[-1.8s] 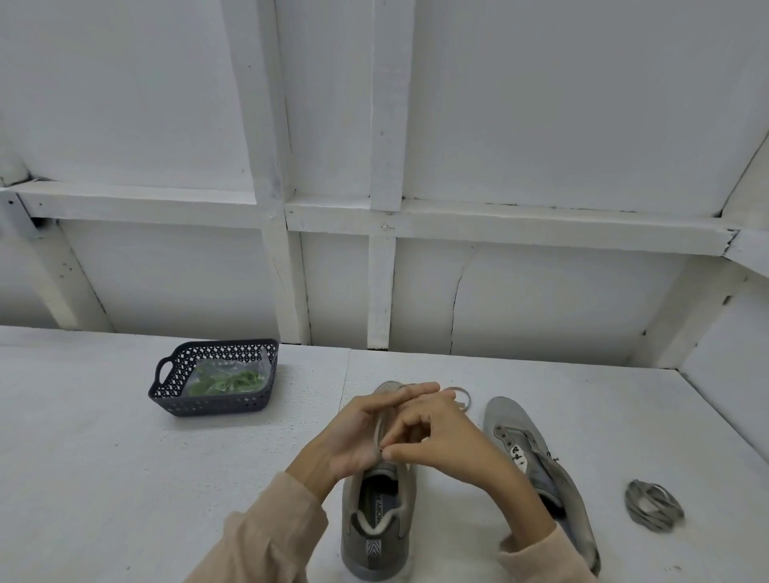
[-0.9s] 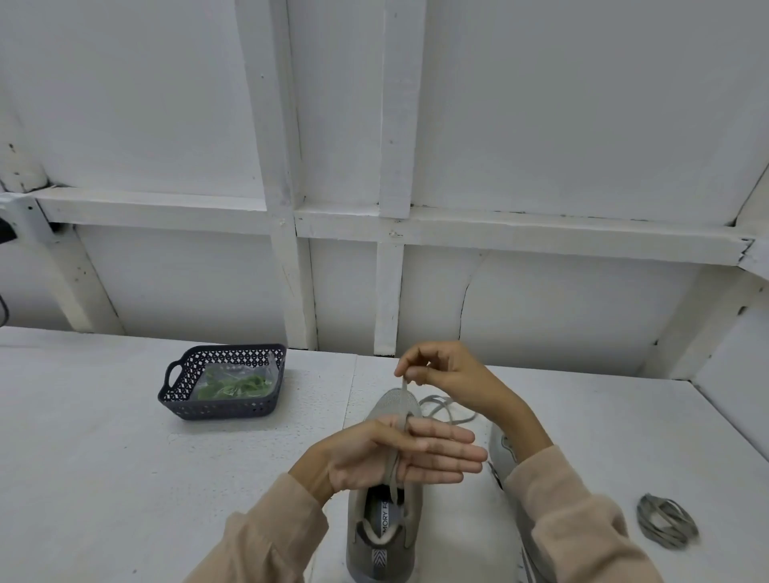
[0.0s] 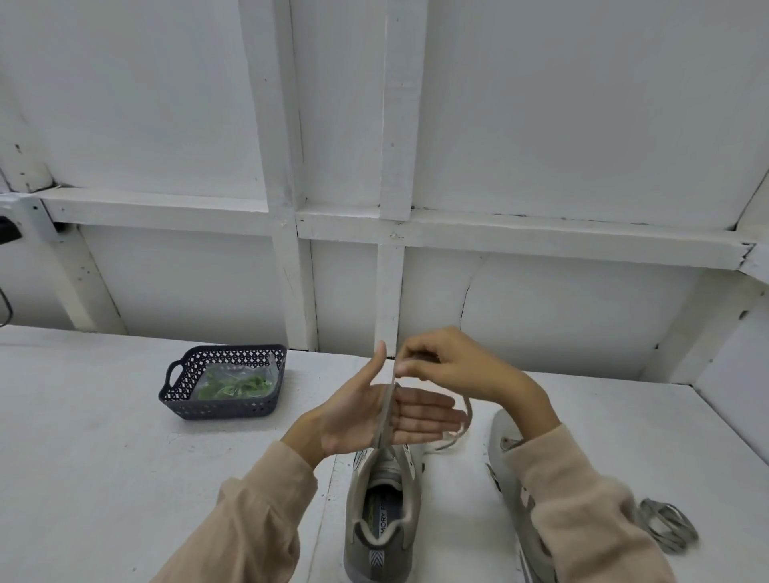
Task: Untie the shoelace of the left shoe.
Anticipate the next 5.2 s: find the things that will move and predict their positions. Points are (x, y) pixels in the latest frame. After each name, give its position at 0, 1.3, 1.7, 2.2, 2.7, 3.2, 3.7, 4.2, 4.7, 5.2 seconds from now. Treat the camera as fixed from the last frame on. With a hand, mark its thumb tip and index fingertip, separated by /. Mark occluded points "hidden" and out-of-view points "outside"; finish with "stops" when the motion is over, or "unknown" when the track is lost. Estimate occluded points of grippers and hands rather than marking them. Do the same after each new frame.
gray shoelace: (387, 415) (390, 399) (378, 383) (389, 396) (375, 379) (388, 395) (376, 375) (400, 413) (405, 426) (408, 426)
left hand: (394, 342)/(453, 406) (386, 315)/(464, 387) (375, 313)/(438, 365) (391, 316)/(467, 391) (374, 314)/(433, 363) (383, 314)/(463, 385) (371, 309)/(432, 340) (399, 339)/(451, 383) (424, 344)/(478, 426) (428, 348)/(473, 434)
right hand: (395, 367)/(397, 377) (407, 388)/(401, 396) (388, 421)/(385, 438) (389, 366)/(389, 382) (390, 412)/(403, 443) (504, 346)/(507, 347) (380, 417)/(372, 432) (398, 387)/(395, 387) (402, 398)/(398, 393) (405, 392)/(411, 395)

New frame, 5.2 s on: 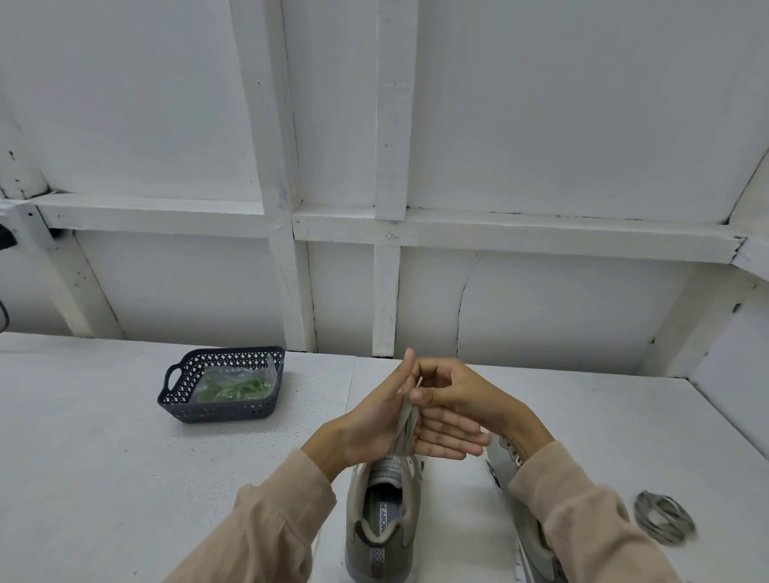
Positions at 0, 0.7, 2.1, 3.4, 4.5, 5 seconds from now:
gray shoelace: (406, 424) (410, 423) (400, 414) (411, 411) (421, 413) (435, 408)
left hand: (424, 346)/(471, 431) (443, 355)/(461, 428) (393, 357)/(427, 399) (395, 347)/(422, 389) (412, 378)/(417, 376) (428, 383)/(432, 382)
right hand: (403, 391)/(409, 394) (413, 383)/(417, 385) (391, 376)/(414, 383) (407, 385)/(406, 390) (418, 390)/(410, 394) (442, 382)/(435, 403)

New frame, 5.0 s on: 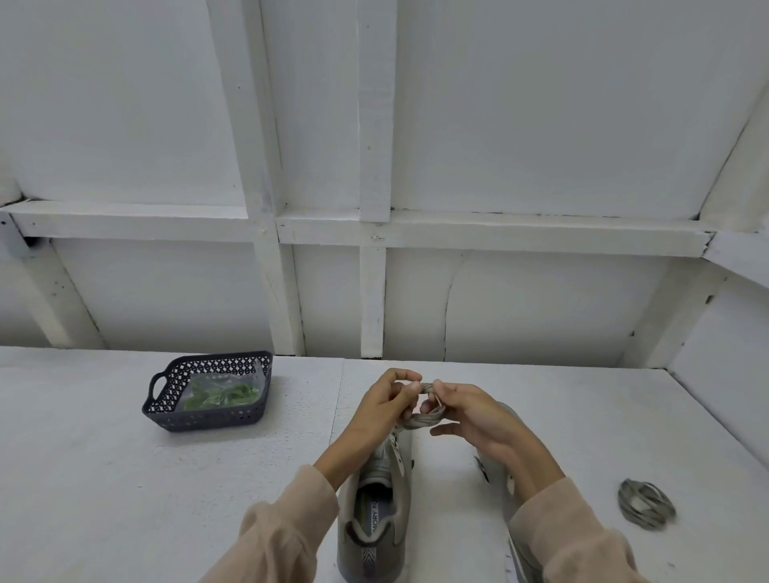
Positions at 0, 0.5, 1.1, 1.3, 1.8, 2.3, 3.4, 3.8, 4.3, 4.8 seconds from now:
gray shoelace: (423, 406) (576, 443) outside outside outside outside outside outside outside outside
gray shoelace: (646, 504) (646, 504) (646, 504) (646, 504) (646, 504) (659, 526) (696, 567) outside outside outside
left hand: (416, 382)/(420, 380) (558, 423)/(564, 426) (676, 558)/(672, 559) (668, 550)/(673, 558) (663, 550)/(649, 525) (651, 557)/(636, 541) (673, 563)/(672, 567) outside outside outside
right hand: (429, 381)/(423, 401) (582, 432)/(588, 443) outside outside (702, 520)/(688, 496) (680, 519)/(653, 513) (693, 570)/(701, 577) outside outside outside

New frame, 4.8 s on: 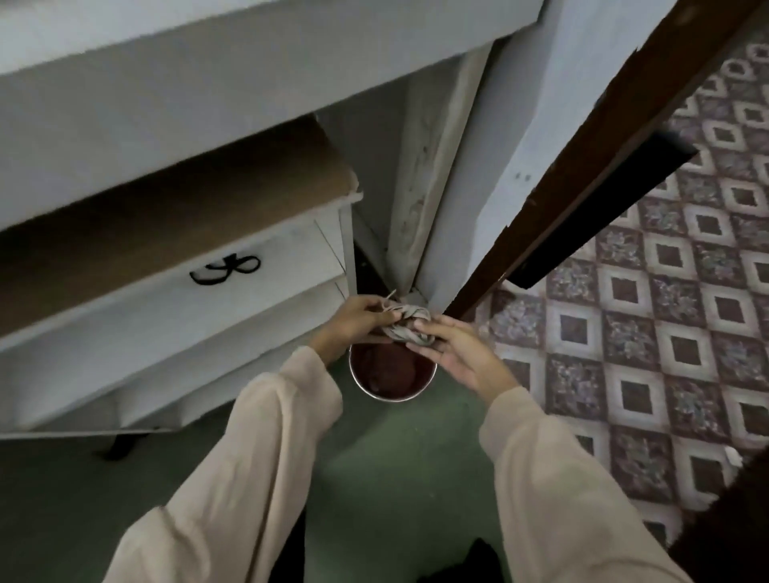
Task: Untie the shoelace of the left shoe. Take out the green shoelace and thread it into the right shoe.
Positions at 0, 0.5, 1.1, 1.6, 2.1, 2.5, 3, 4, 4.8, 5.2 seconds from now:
gray shoelace: (406, 328) (382, 386) hidden hidden hidden hidden hidden hidden hidden hidden
gray shoelace: (408, 316) (386, 377) hidden hidden hidden hidden hidden hidden hidden hidden
left hand: (398, 318)/(399, 316) (368, 332)/(371, 347) outside/(298, 34) unknown
right hand: (413, 329)/(412, 320) (426, 341)/(421, 344) (288, 33)/(268, 42) unknown

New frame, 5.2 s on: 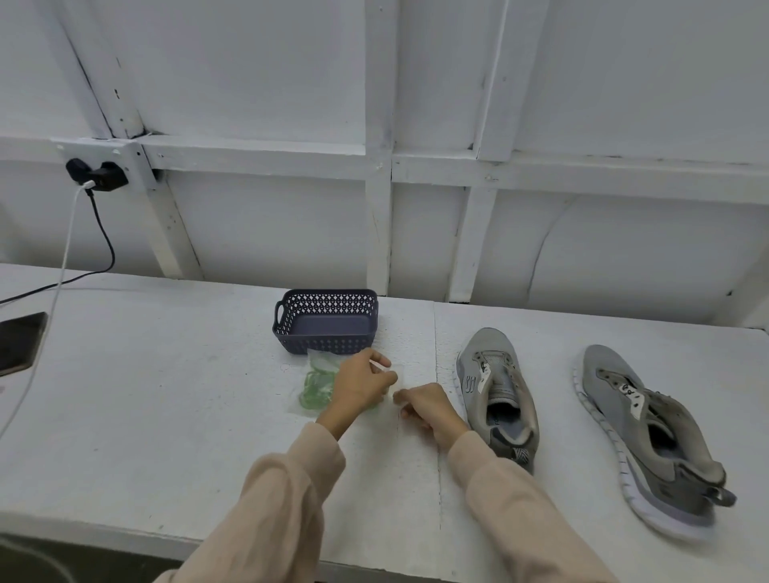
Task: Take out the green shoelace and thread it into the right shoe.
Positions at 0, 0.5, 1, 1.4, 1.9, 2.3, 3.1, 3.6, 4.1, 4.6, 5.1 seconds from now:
clear plastic bag: (340, 385) (355, 389) (338, 395) (332, 396) (336, 403) (322, 403) (313, 403) (314, 408) (315, 408) (321, 402) (306, 405)
green shoelace: (328, 387) (359, 387) (344, 390) (341, 394) (371, 384) (416, 369) (407, 366) stops
green shoelace: (312, 392) (338, 385) (311, 380) (311, 381) (302, 387) (293, 391) (284, 396) (293, 406) (299, 415) (310, 408) (375, 412)
left hand: (388, 377)/(388, 368) (329, 384)/(335, 364) (323, 400)/(319, 369) (319, 401)/(314, 365) (305, 404)/(300, 367) (292, 413)/(292, 375) (268, 405)/(262, 385) (280, 401)/(265, 382) (292, 410)/(302, 389) (289, 388)/(299, 385) (244, 395)/(256, 385)
right hand: (396, 397)/(401, 404) (381, 396)/(376, 389) (354, 394)/(352, 386) (352, 396)/(345, 394) (387, 382)/(382, 382) (432, 365)/(434, 369) (343, 397)/(343, 399) (325, 419)/(319, 395) (309, 409)/(312, 404) (325, 408)/(325, 403) (393, 415)/(394, 410)

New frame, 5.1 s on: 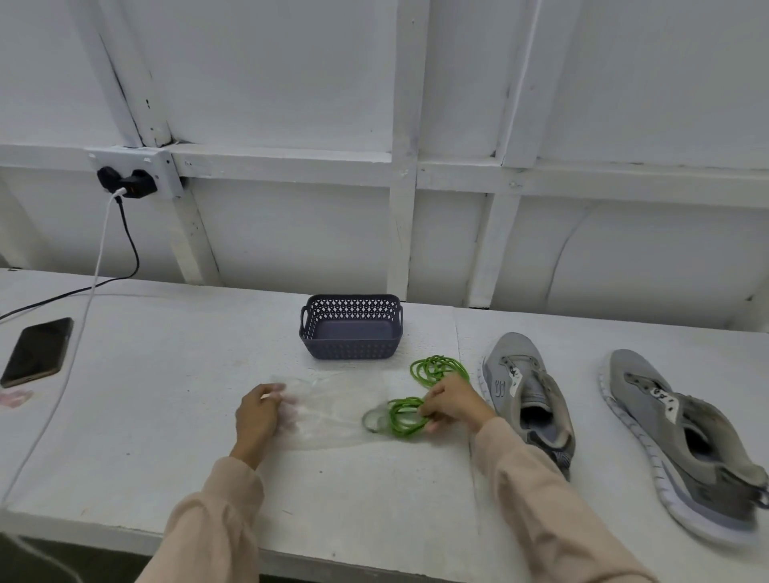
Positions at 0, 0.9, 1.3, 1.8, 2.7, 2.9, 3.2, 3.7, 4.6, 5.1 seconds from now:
clear plastic bag: (334, 410) (342, 405) (350, 322) (353, 312) (350, 329) stops
green shoelace: (402, 417) (441, 464) (441, 464) (441, 464) (441, 464) (449, 469) (457, 393) (626, 322) (649, 347) (621, 361)
left hand: (273, 400)/(285, 390) (285, 367)/(295, 360) (297, 313)/(300, 310) (314, 310)/(316, 294) (422, 412)/(415, 394) (442, 439)/(433, 425) (446, 372)/(452, 373) (583, 304)/(596, 313) (510, 306)/(525, 305) (530, 310)/(524, 290)
right hand: (423, 420)/(424, 415) (369, 388)/(385, 368) (395, 326)/(409, 317) (397, 308)/(392, 302) (434, 406)/(427, 388) (456, 439)/(446, 424) (462, 386)/(467, 382) (681, 322)/(682, 321) outside (736, 362)/(735, 350)

